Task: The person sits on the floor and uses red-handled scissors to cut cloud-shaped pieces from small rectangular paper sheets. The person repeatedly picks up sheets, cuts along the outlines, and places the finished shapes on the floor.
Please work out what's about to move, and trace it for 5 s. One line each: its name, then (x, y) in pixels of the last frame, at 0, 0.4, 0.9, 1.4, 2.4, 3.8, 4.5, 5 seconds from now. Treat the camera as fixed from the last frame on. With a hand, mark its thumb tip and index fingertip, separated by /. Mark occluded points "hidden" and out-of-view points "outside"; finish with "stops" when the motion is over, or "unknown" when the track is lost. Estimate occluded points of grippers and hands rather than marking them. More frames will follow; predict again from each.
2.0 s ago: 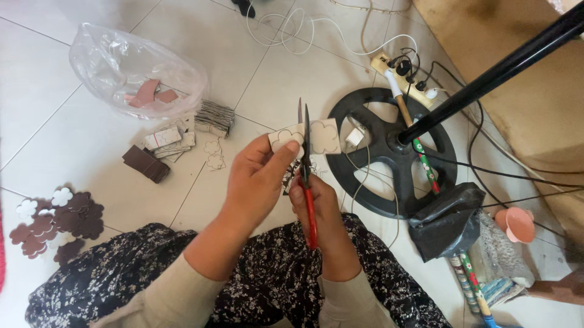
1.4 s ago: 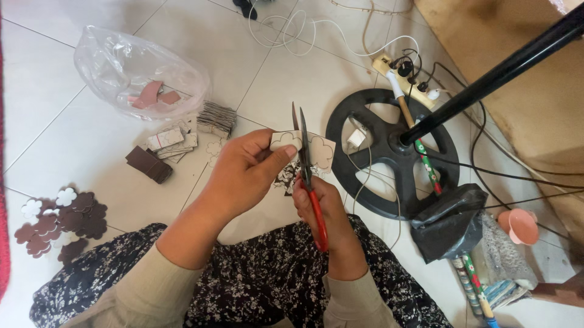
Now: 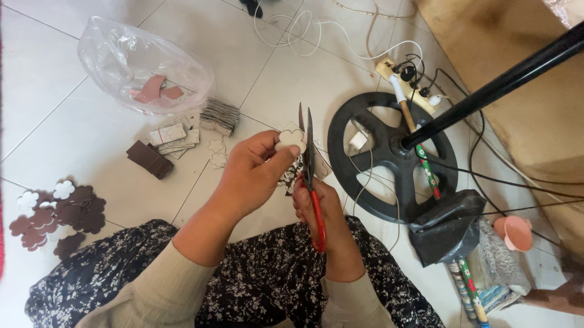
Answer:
red-handled scissors: (309, 180) (295, 177) (276, 159) (272, 157) (269, 168) stops
cloud-shaped paper cutout: (291, 141) (271, 140) (253, 113) (246, 115) (232, 127) (256, 148) (249, 149) (247, 144)
paper sheet with cloud outlines: (318, 164) (296, 163) (278, 140) hidden hidden (282, 142) (277, 151) (273, 156)
left hand: (294, 150)/(292, 160) (274, 146)/(277, 149) (253, 126)/(258, 131) (244, 126)/(249, 133) (233, 135)/(230, 145) (255, 152)/(256, 146) (246, 150)/(249, 145) (249, 140)/(255, 143)
right hand: (300, 187)/(292, 190) (284, 186)/(281, 193) (263, 167)/(261, 178) (256, 169)/(256, 172) (255, 183)/(264, 187) (262, 181)/(263, 188) (259, 188)/(269, 194) (257, 186)/(262, 192)

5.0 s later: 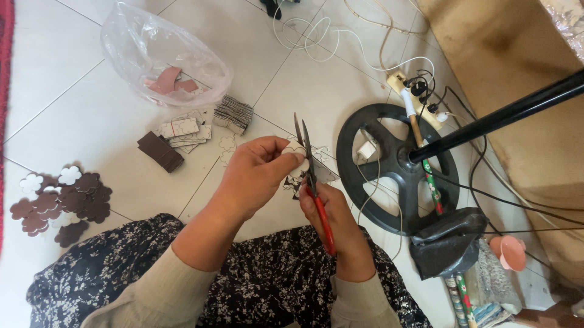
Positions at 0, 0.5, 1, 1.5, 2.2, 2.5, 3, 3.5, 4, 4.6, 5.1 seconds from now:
red-handled scissors: (313, 183) (313, 187) (316, 186) (317, 186) (321, 185) (324, 186) (321, 188) (319, 191) (312, 193) (318, 196) (324, 196)
cloud-shaped paper cutout: (296, 157) (293, 158) (296, 155) (298, 151) (305, 148) (307, 152) (303, 152) (298, 153) (291, 157) (300, 163) (309, 172)
left hand: (299, 154)/(302, 156) (298, 156)/(300, 157) (304, 156)/(304, 157) (306, 153)/(306, 154) (312, 154)/(314, 154) (313, 160)/(311, 164) (309, 159)/(311, 160) (305, 163)/(302, 166) (294, 168)/(289, 171) (303, 165)/(303, 164) (310, 172)/(309, 171)
right hand: (301, 198)/(300, 203) (302, 202)/(303, 208) (307, 197)/(302, 204) (307, 197)/(304, 204) (312, 196)/(305, 204) (314, 198)/(308, 204) (311, 199)/(306, 203) (308, 203)/(308, 210) (301, 209)/(306, 214) (310, 212)/(307, 214) (319, 213)/(310, 214)

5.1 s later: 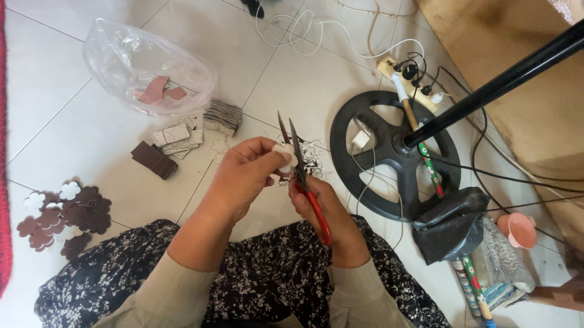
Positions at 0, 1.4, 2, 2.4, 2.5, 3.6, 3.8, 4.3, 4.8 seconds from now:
red-handled scissors: (302, 179) (302, 179) (299, 180) (296, 180) (294, 180) (260, 189) (266, 187) (287, 183) (281, 184)
cloud-shaped paper cutout: (285, 157) (281, 159) (274, 152) (271, 152) (270, 152) (232, 160) (237, 168) (258, 193) (259, 195)
paper sheet with cloud outlines: hidden hidden (285, 164) (282, 163) (281, 163) (251, 185) stops
left hand: (285, 156)/(285, 156) (282, 156)/(282, 156) (277, 149)/(276, 153) (275, 151)/(274, 154) (275, 149)/(274, 152) (228, 168)/(228, 158) (230, 172)/(229, 163) (251, 199)/(257, 188) (256, 201)/(261, 195)
right hand: (295, 196)/(292, 199) (291, 193)/(295, 199) (288, 193)/(295, 201) (284, 190)/(290, 201) (284, 188)/(288, 201) (256, 188)/(259, 212) (263, 184)/(258, 206) (263, 199)/(271, 197) (259, 198)/(271, 202)

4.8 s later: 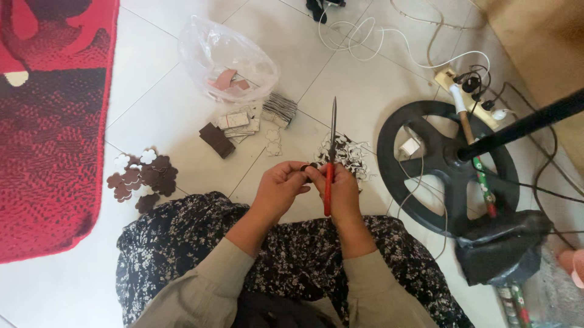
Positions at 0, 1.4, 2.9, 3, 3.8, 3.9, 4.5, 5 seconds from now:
red-handled scissors: (330, 161) (281, 199) (287, 186) (290, 179) (361, 134) (379, 129) (410, 124) (388, 120)
cloud-shaped paper cutout: (308, 169) (278, 157) (258, 162) (254, 155) hidden hidden hidden hidden
paper sheet with cloud outlines: (296, 170) (296, 170) (296, 170) (296, 170) (296, 170) (296, 170) (306, 163) (314, 158)
left hand: (305, 173)/(310, 169) (277, 159)/(281, 153) (261, 157)/(258, 149) (258, 146)/(254, 138) (93, 134)/(88, 144) (135, 127)/(128, 132) (338, 164)/(320, 142) (327, 159)/(313, 143)
right hand: (308, 170)/(319, 177) (277, 164)/(277, 158) (281, 204)/(297, 193) (277, 197)/(294, 190) (357, 135)/(352, 144) (376, 129)/(363, 140) (423, 125)/(392, 130) (391, 120)/(376, 130)

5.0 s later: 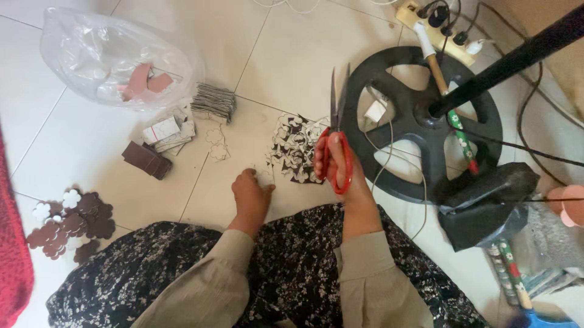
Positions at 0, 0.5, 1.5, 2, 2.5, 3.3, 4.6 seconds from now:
red-handled scissors: (335, 132) (284, 188) (278, 284) (256, 271) (266, 289) (269, 280) (271, 278)
paper sheet with cloud outlines: (265, 176) (242, 175) (179, 237) (179, 217) (191, 234) (185, 236) (191, 233)
left hand: (275, 184)/(254, 168) (248, 172)/(238, 165) (203, 269)/(207, 248) (209, 245)/(202, 234) (224, 262)/(209, 241) (221, 266)/(206, 251) (221, 256)/(212, 239)
right hand: (337, 134)/(322, 146) (287, 185)/(284, 210) outside/(250, 270) (235, 323)/(233, 260) outside/(245, 276) (250, 317)/(253, 286) (252, 314)/(267, 296)

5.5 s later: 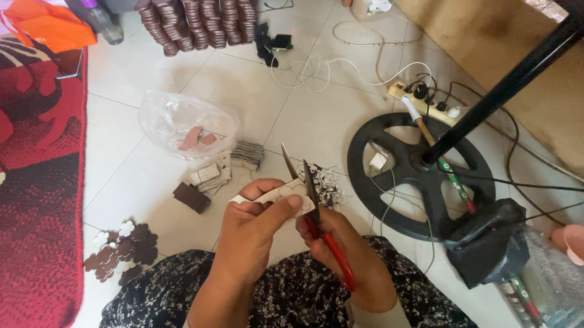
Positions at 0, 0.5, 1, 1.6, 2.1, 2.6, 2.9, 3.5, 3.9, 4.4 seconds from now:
red-handled scissors: (316, 218) (316, 223) (317, 216) (312, 212) (309, 213) (310, 211) (312, 197) (309, 203) (310, 201) (308, 197)
paper sheet with cloud outlines: (276, 198) (280, 203) (289, 202) (280, 198) (273, 199) (270, 194) (276, 173) (270, 168) (271, 171) (266, 166)
left hand: (291, 202)/(287, 188) (294, 199)/(299, 198) (300, 197)/(300, 191) (292, 194)/(294, 190) (286, 198)/(286, 192) (280, 194)/(280, 186) (296, 193)/(298, 179) (288, 176)/(294, 179) (291, 175)/(298, 192) (286, 175)/(289, 172)
right hand: (318, 241)/(309, 211) (323, 247)/(304, 219) (306, 230)/(296, 215) (309, 229)/(304, 230) (305, 235)/(312, 235) (301, 231)/(312, 235) (302, 213)/(297, 206) (302, 219)/(293, 211) (299, 216)/(286, 202) (297, 209)/(296, 212)

